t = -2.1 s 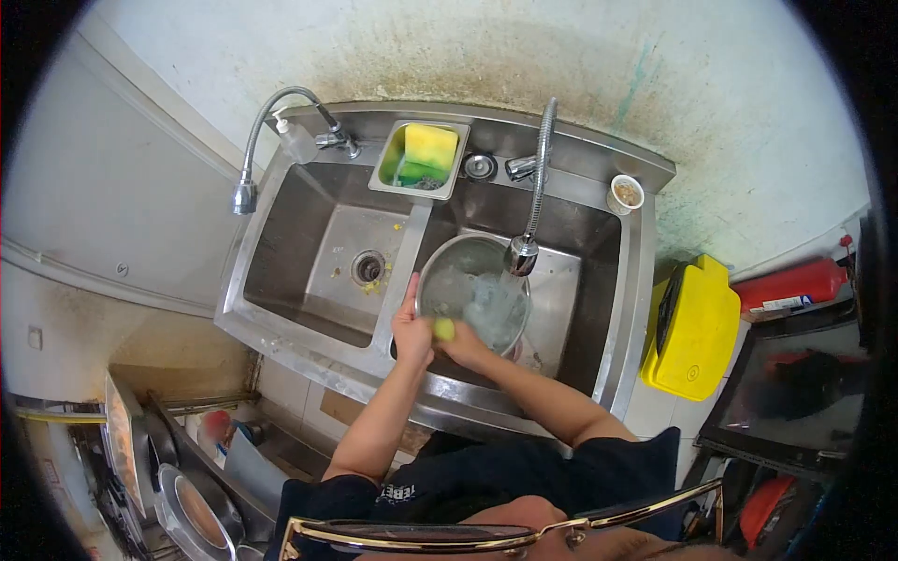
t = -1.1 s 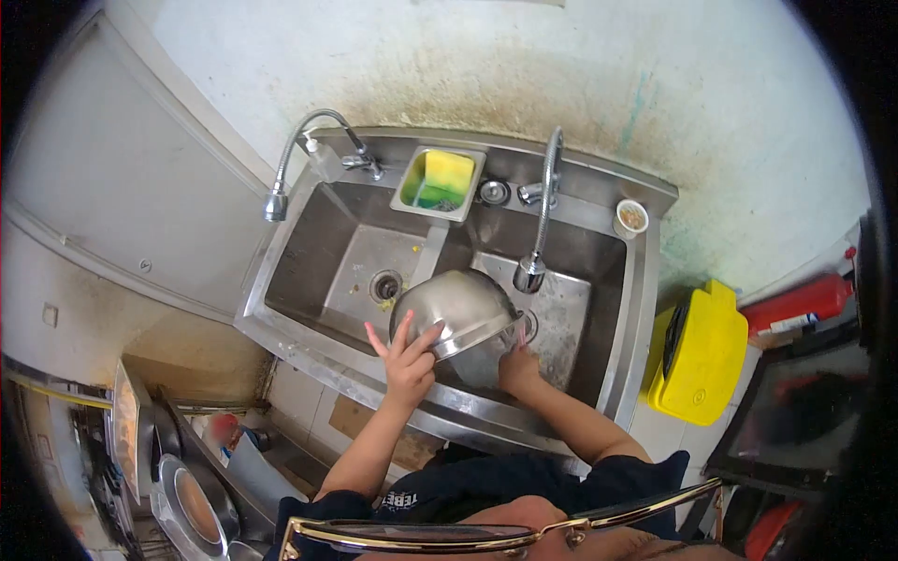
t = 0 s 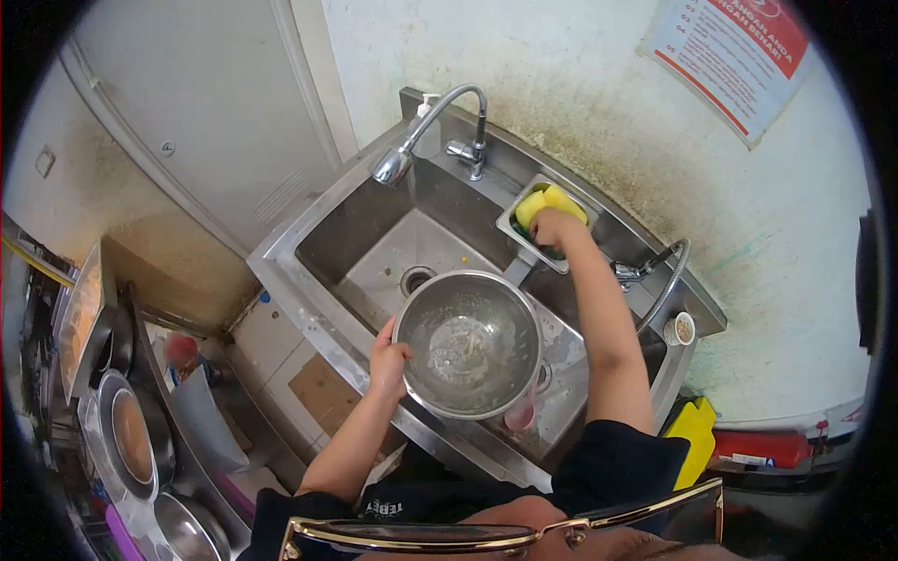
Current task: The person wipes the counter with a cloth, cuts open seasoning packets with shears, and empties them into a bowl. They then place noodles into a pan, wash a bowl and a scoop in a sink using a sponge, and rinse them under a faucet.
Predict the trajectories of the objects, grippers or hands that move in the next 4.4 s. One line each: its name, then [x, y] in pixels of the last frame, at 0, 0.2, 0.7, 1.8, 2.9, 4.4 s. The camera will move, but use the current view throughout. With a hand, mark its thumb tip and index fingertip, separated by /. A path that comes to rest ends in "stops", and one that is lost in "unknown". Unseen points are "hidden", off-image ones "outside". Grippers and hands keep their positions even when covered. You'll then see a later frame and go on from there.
stainless steel mixing bowl: [467, 345] [467, 340] [469, 338] [487, 350] [480, 370] [483, 376]
steel wool scrubber: hidden hidden [436, 316] hidden [479, 413] [460, 322]
left hand: [410, 352]/[406, 308] [409, 347]/[405, 306] [414, 346]/[410, 302] [429, 334]/[428, 318] [426, 365]/[428, 325] [427, 373]/[440, 329]
right hand: [537, 235]/[532, 227] [525, 240]/[521, 224] [442, 343]/[440, 331] [429, 361]/[427, 359] [480, 409]/[478, 403] [470, 347]/[467, 336]

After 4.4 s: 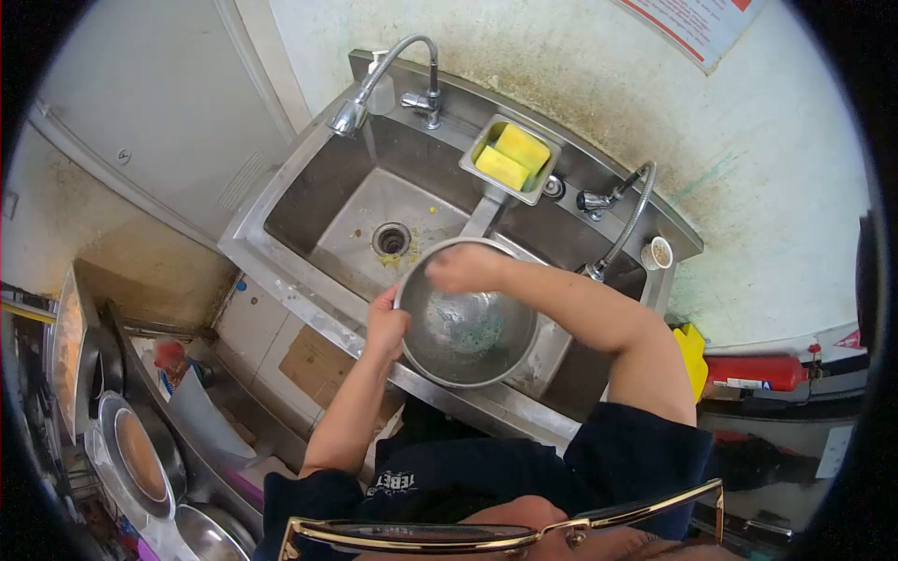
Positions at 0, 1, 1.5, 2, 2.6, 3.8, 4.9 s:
stainless steel mixing bowl: [467, 314] [423, 272] [434, 285] [434, 299] [441, 289] [432, 295] [485, 313]
steel wool scrubber: [436, 264] [373, 295] [416, 342] [459, 272] [400, 256] [456, 266] [458, 276]
left hand: [411, 319]/[418, 274] [363, 283]/[367, 276] [372, 291]/[367, 264] [375, 304]/[376, 263] [386, 307]/[382, 266] [375, 303]/[382, 264] [432, 305]/[442, 266]
right hand: [450, 287]/[445, 276] [367, 284]/[373, 280] [424, 336]/[416, 326] [460, 282]/[454, 280] [389, 265]/[398, 259] [460, 289]/[458, 286] [459, 279]/[459, 267]

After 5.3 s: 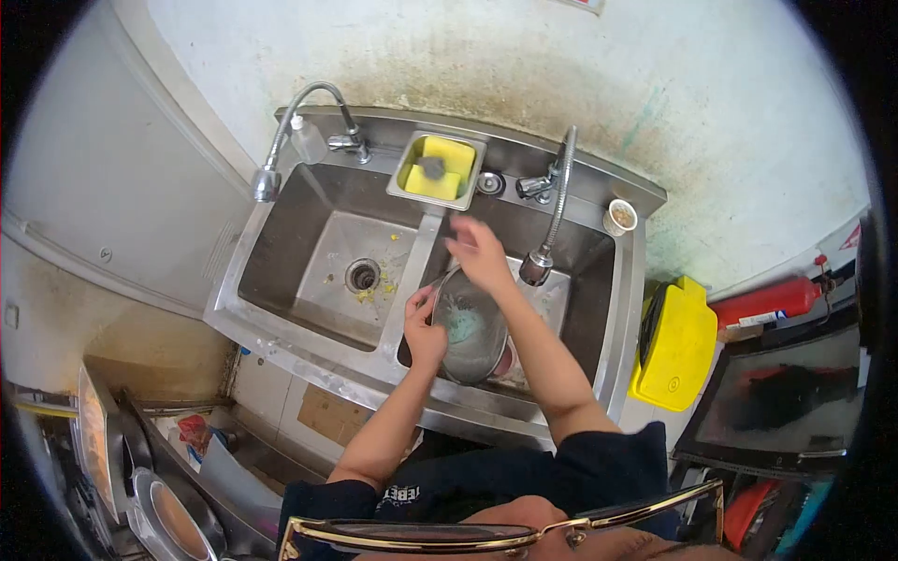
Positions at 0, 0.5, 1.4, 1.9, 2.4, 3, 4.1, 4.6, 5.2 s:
stainless steel mixing bowl: [469, 325] [514, 333] [525, 310] [526, 306] [508, 293] [512, 314] [512, 324] [520, 317] [484, 288]
flexible chrome faucet: [558, 205] [558, 205] [544, 195] [560, 206] [564, 198] [548, 193] [541, 194] [556, 203] [560, 200]
left hand: [438, 316]/[440, 286] [485, 309]/[494, 284] [486, 285]/[486, 270] [493, 282]/[491, 260] [479, 300]/[501, 277] [481, 299]/[490, 275] [470, 297]/[469, 280] [485, 298]/[486, 269] [462, 322]/[487, 312]
right hand: [456, 242]/[462, 222] [490, 298]/[497, 297] [506, 247]/[504, 244] [524, 254]/[523, 255] [552, 252]/[553, 249] [516, 244]/[516, 242] [506, 242]/[505, 240] [521, 255]/[517, 255] [546, 251]/[544, 244]

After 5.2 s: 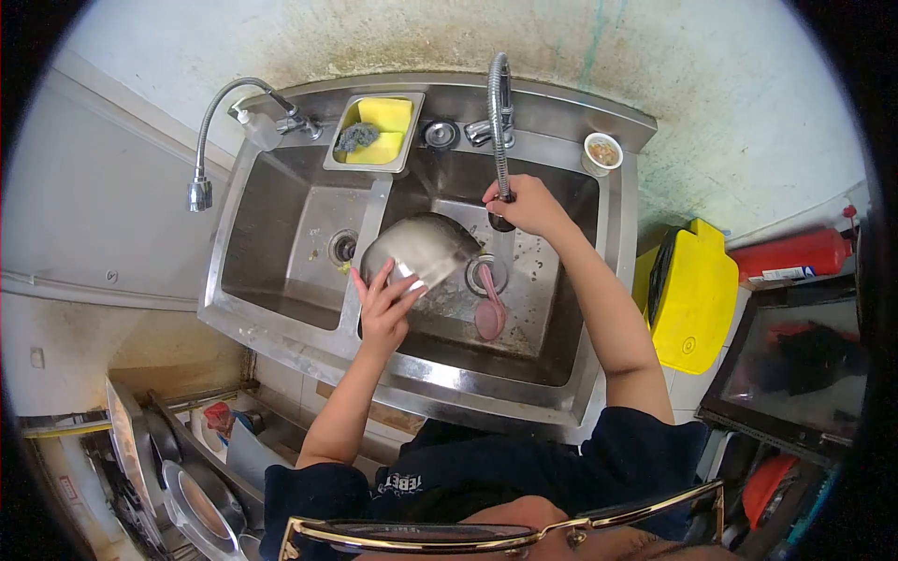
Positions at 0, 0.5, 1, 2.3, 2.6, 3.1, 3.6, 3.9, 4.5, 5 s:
stainless steel mixing bowl: [418, 258] [452, 286] [468, 281] [456, 275] [488, 284] [495, 283] [466, 274] [481, 290] [428, 272] [465, 298]
left hand: [398, 298]/[422, 285] [409, 291]/[399, 258] [423, 298]/[416, 257] [413, 294]/[403, 261] [438, 308]/[428, 272] [451, 310]/[440, 272] [427, 297]/[411, 258] [438, 306]/[433, 271] [393, 296]/[382, 259] [422, 313]/[417, 276]
right hand: [492, 206]/[492, 197] [452, 248]/[458, 243] [459, 243]/[464, 236] [467, 321]/[461, 317] [443, 267]/[444, 257] [450, 267]/[451, 257] [469, 312]/[461, 304] [438, 276]/[438, 262] [469, 309]/[469, 303] [452, 264]/[453, 259]

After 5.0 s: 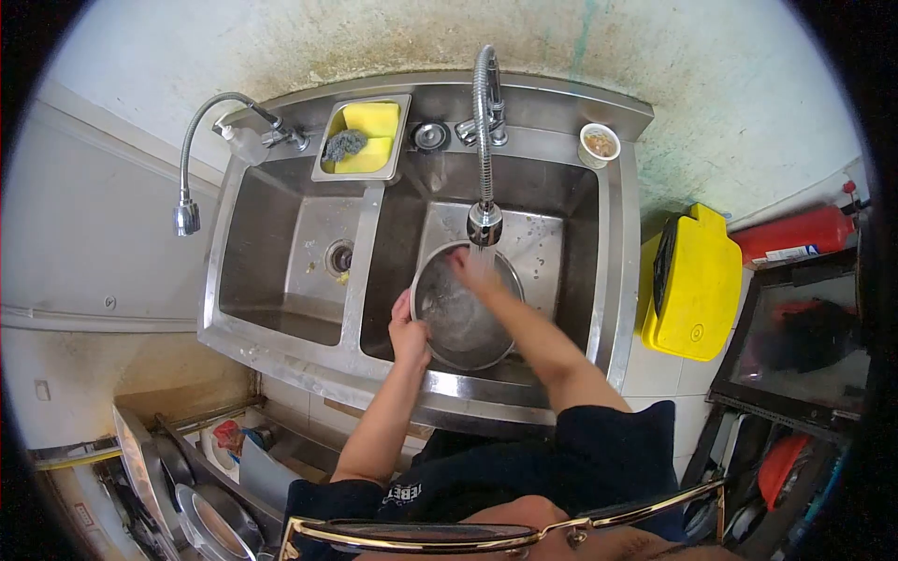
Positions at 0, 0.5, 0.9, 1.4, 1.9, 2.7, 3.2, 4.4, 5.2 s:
stainless steel mixing bowl: [467, 304] [477, 301] [487, 290] [499, 298] [442, 270] [269, 384] outside outside hidden
pink plastic scoop: hidden hidden hidden hidden [489, 324] hidden hidden [464, 320] [406, 298]
left hand: [425, 322]/[417, 285] [432, 321]/[424, 282] [458, 267]/[457, 240] [487, 252]/[478, 252] [395, 255]/[412, 267] [237, 384]/[271, 369] outside [358, 417]/[355, 411] [414, 311]/[399, 285]
right hand: [452, 269]/[452, 264] [445, 269]/[442, 264] [460, 318]/[462, 316] [505, 244]/[519, 248] [453, 236]/[458, 217] [472, 313]/[467, 299] [394, 381]/[389, 368] [456, 291]/[455, 302] [359, 152]/[352, 151]

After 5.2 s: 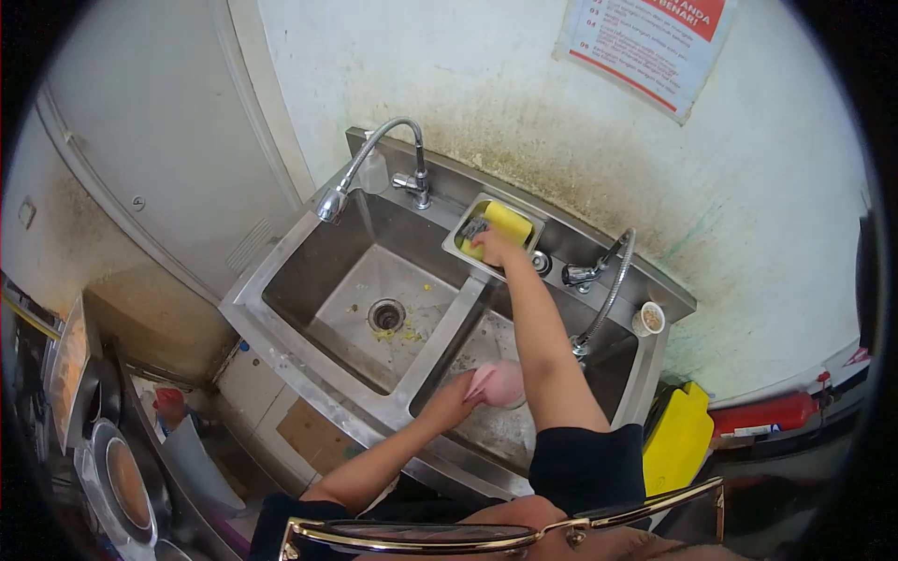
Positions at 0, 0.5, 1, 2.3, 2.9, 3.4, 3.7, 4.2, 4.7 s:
yellow sponge: [480, 244] [497, 234] [505, 347] [508, 384] [492, 354] [492, 358] [491, 376] [510, 357] [508, 383]
pink plastic scoop: [497, 384] [459, 340] [495, 352] [523, 363] [502, 396] [490, 382] [492, 373] [498, 385] [510, 386]
left hand: [482, 396]/[474, 370] [452, 363]/[446, 356] [479, 373]/[474, 360] [497, 381]/[496, 355] [481, 419]/[495, 400] [486, 380]/[485, 374] [481, 370]/[482, 372] [489, 393]/[491, 388] [497, 393]/[499, 392]
right hand: [483, 245]/[476, 240] [498, 236]/[496, 222] [510, 348]/[518, 333] [512, 381]/[518, 376] [500, 344]/[491, 344] [499, 355]/[490, 357] [495, 384]/[500, 387] [503, 381]/[495, 363] [491, 386]/[499, 374]

